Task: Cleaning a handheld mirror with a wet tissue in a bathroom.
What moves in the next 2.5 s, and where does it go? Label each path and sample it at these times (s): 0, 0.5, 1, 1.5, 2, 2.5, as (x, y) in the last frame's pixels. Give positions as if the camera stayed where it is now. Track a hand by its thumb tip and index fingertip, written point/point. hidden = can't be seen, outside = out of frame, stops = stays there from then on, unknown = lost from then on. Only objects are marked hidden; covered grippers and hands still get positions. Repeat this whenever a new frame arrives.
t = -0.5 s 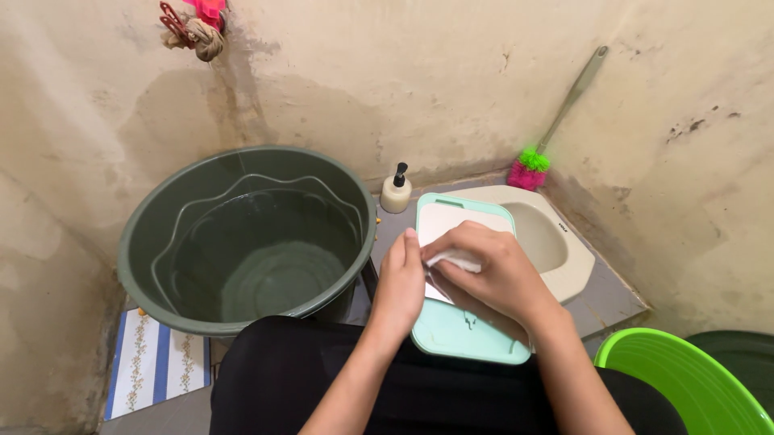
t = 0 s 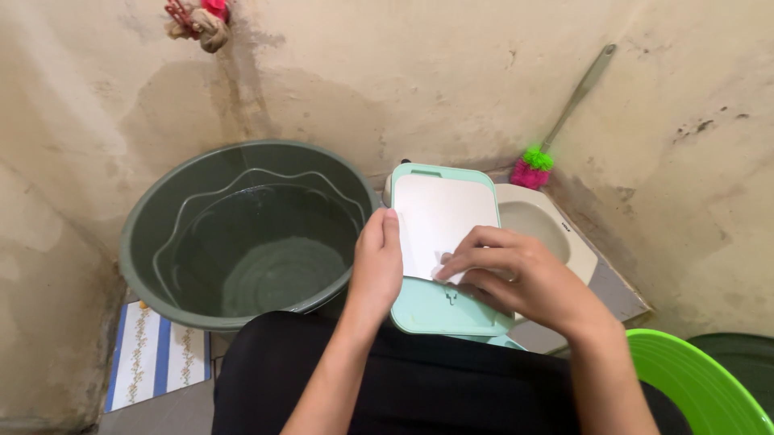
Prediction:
mint green framed mirror: (449, 249) (435, 237) (425, 226) (411, 217) (406, 212) (413, 215)
white wet tissue: (457, 273) (486, 286) (478, 274) (536, 254) (495, 248) (512, 251)
left hand: (390, 213)/(402, 221) (375, 203)/(386, 219) (364, 197)/(375, 214) (355, 194)/(365, 207) stops
right hand: (462, 285)/(444, 273) (493, 292)/(477, 288) (482, 278)/(472, 272) (528, 271)/(516, 264) (485, 254)/(477, 245) (502, 263)/(491, 251)

